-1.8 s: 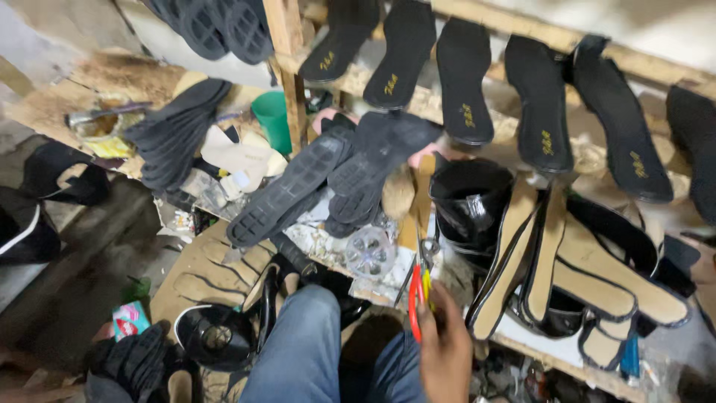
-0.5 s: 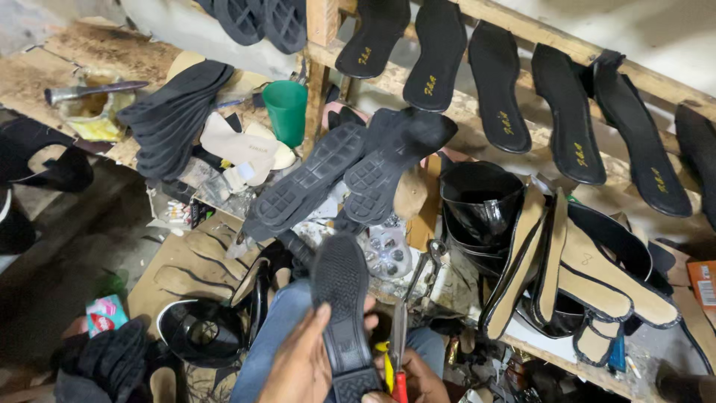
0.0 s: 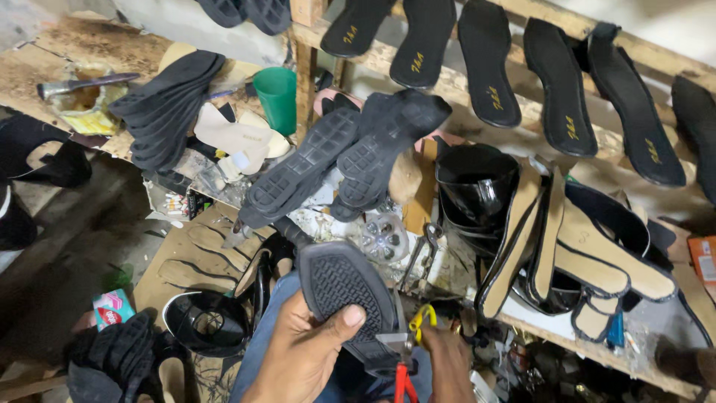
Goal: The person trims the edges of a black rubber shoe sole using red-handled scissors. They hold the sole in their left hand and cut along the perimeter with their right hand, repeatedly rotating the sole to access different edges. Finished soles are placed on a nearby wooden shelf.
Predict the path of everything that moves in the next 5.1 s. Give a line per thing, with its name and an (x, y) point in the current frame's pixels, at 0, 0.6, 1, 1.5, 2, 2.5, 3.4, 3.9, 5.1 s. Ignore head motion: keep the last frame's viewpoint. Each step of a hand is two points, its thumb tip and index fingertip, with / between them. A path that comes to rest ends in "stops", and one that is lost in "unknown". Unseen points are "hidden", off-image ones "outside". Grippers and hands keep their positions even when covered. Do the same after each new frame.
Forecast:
scissors with red and yellow handles: (405, 345) (399, 329) (403, 295) (405, 299) (405, 301) (402, 299) (416, 299) (430, 295) (431, 304)
black rubber shoe sole: (350, 305) (340, 298) (360, 262) (359, 271) (365, 284) (359, 285) (366, 288) (368, 275) (361, 273)
left hand: (353, 311)/(358, 286) (343, 302)/(348, 276) (358, 257)/(369, 238) (356, 260)/(366, 243) (365, 280)/(373, 260) (358, 258)/(371, 245) (376, 270)/(387, 258) (382, 271)/(395, 248) (367, 276)/(380, 260)
right hand: (403, 372)/(421, 327) (391, 374)/(420, 310) (398, 338)/(423, 291) (407, 333)/(418, 299) (396, 339)/(420, 299) (398, 335)/(414, 300) (407, 328)/(417, 295) (421, 334)/(445, 288) (433, 353)/(452, 304)

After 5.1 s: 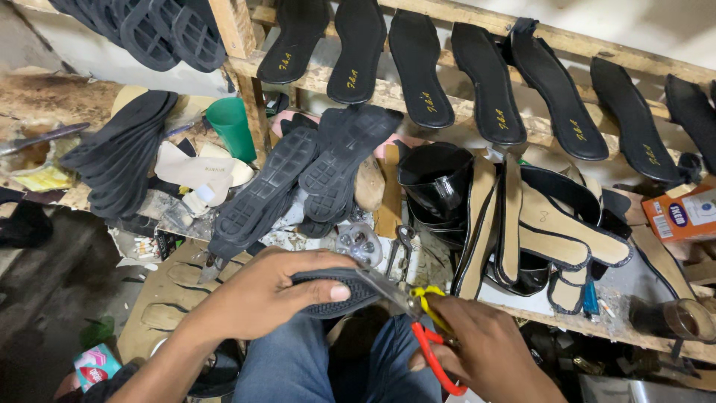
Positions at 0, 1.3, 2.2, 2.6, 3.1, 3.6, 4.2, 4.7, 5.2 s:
scissors with red and yellow handles: (412, 308) (421, 268) (411, 332) (404, 337) (402, 347) (403, 349) (406, 338) (404, 339) (408, 318)
black rubber shoe sole: (333, 291) (277, 211) (344, 256) (311, 233) (305, 218) (301, 209) (331, 224) (324, 223) (343, 225)
left hand: (342, 292)/(354, 275) (231, 219)/(213, 196) (353, 282)/(340, 230) (346, 287)/(320, 222) (342, 283)/(316, 210) (336, 278)/(311, 200) (352, 296)/(343, 232) (345, 296)/(338, 225) (347, 296)/(353, 235)
right hand: (420, 356)/(432, 304) (415, 308)/(415, 298) (420, 350)/(383, 331) (414, 370)/(378, 332) (399, 364)/(369, 345) (389, 379)/(377, 351) (402, 363)/(387, 327) (399, 373)/(393, 343) (404, 351)/(400, 318)

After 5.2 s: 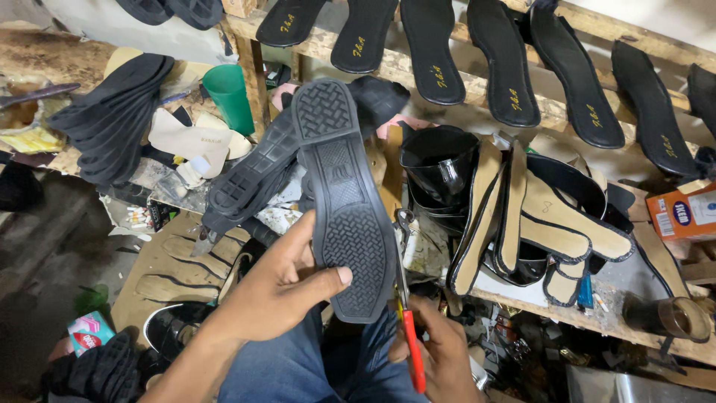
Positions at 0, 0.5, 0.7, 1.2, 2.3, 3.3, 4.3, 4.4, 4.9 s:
scissors with red and yellow handles: (405, 302) (390, 300) (391, 305) (396, 310) (388, 308) (391, 321) (404, 291) (403, 287) (412, 282)
black rubber shoe sole: (345, 204) (332, 214) (344, 222) (352, 233) (346, 299) (341, 304) (347, 279) (349, 274) (351, 258)
left hand: (346, 277)/(355, 215) (340, 229)/(330, 188) (351, 253)/(340, 211) (353, 259)/(355, 226) (352, 273)/(353, 243) (341, 285)/(346, 257) (350, 283)/(365, 250) (353, 278)/(368, 247) (363, 263)/(379, 232)
right hand: (400, 335)/(398, 302) (390, 337)/(387, 294) (388, 344)/(390, 291) (386, 340)/(387, 309) (381, 340)/(391, 299) (373, 366)/(403, 298) (378, 352)/(421, 273) (379, 345)/(417, 270) (395, 321)/(425, 265)

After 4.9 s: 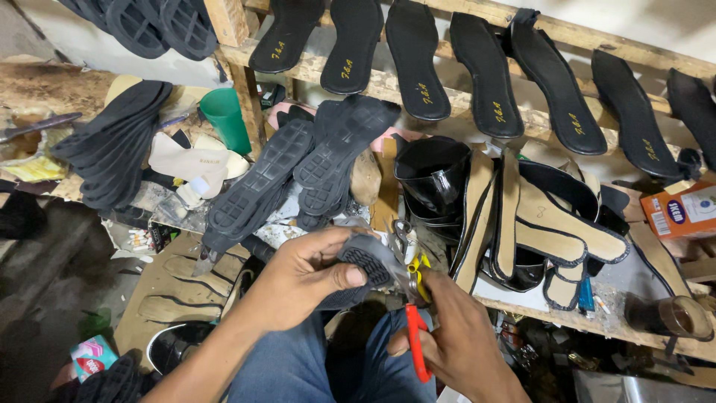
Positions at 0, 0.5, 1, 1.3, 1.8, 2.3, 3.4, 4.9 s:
scissors with red and yellow handles: (411, 293) (415, 288) (416, 288) (416, 286) (421, 282) (425, 279) (438, 241) (417, 283)
black rubber shoe sole: (349, 272) (342, 252) (341, 250) (344, 244) (348, 243) (347, 243) (309, 159) (323, 211)
left hand: (361, 277)/(376, 245) (347, 264)/(361, 230) (346, 264)/(360, 230) (349, 256)/(365, 224) (347, 250)/(368, 223) (341, 249)/(365, 222) (295, 159)/(270, 135) (362, 244)/(340, 195)
right hand: (396, 333)/(423, 275) (409, 335)/(435, 278) (414, 330)/(437, 275) (415, 328)/(427, 283) (416, 330)/(438, 276) (430, 319)/(445, 275) (437, 279)/(450, 248) (388, 342)/(417, 267)

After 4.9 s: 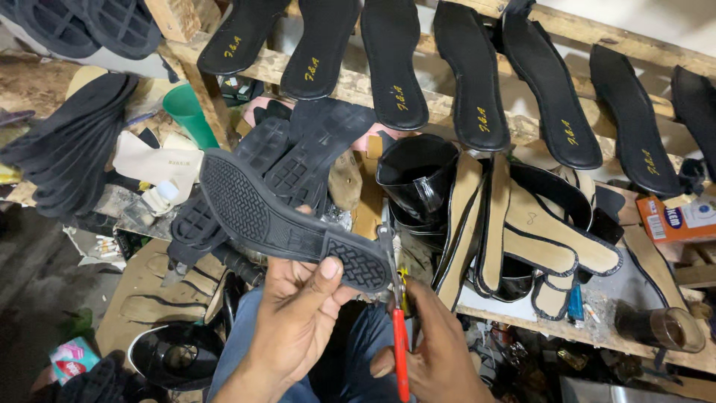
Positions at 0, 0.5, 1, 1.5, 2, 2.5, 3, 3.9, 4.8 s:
scissors with red and yellow handles: (397, 298) (402, 317) (400, 330) (391, 319) (389, 315) (392, 317) (385, 308) (386, 294) (390, 291)
black rubber shoe sole: (291, 226) (267, 193) (262, 179) (286, 191) (307, 241) (313, 251) (326, 275) (333, 281) (336, 313)
left hand: (332, 264)/(311, 207) (322, 268)/(303, 194) (322, 278)/(323, 219) (327, 285)/(332, 222) (332, 271)/(323, 220) (344, 290)/(336, 242) (337, 280)/(332, 247) (341, 296)/(341, 258) (336, 329)/(347, 286)
right hand: (364, 363)/(397, 281) (391, 365)/(400, 308) (405, 374)/(404, 322) (392, 356)/(397, 319) (390, 351)/(382, 321) (390, 350)/(385, 314) (358, 356)/(360, 300) (374, 334)/(370, 309) (383, 331)/(379, 324)

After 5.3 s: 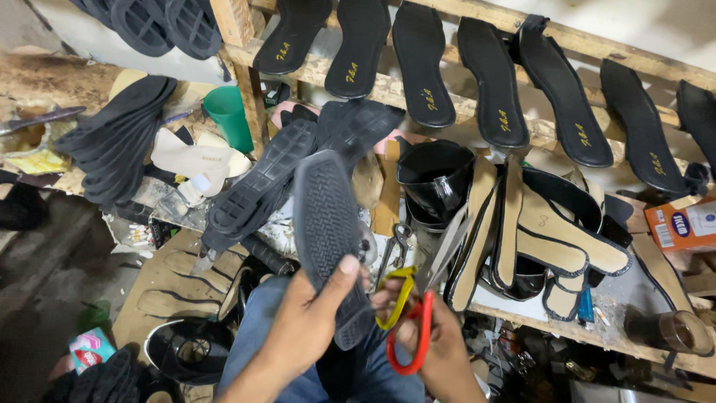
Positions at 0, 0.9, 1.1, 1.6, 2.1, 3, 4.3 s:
scissors with red and yellow handles: (423, 285) (450, 259) (431, 263) (413, 247) (397, 243) (395, 239) (382, 231)
black rubber shoe sole: (333, 249) (384, 124) (363, 37) (347, 56) stops
left hand: (353, 264)/(366, 266) (348, 186)/(351, 151) (352, 32)/outside (339, 162)/(330, 126) (332, 186)/(321, 150) outside/(183, 401) (306, 330)/(318, 315)
right hand: (394, 327)/(391, 286) (419, 288)/(428, 262) (404, 294)/(411, 272) (405, 286)/(400, 274) (396, 282)/(387, 273) (396, 278)/(389, 269) (385, 269)/(385, 253)

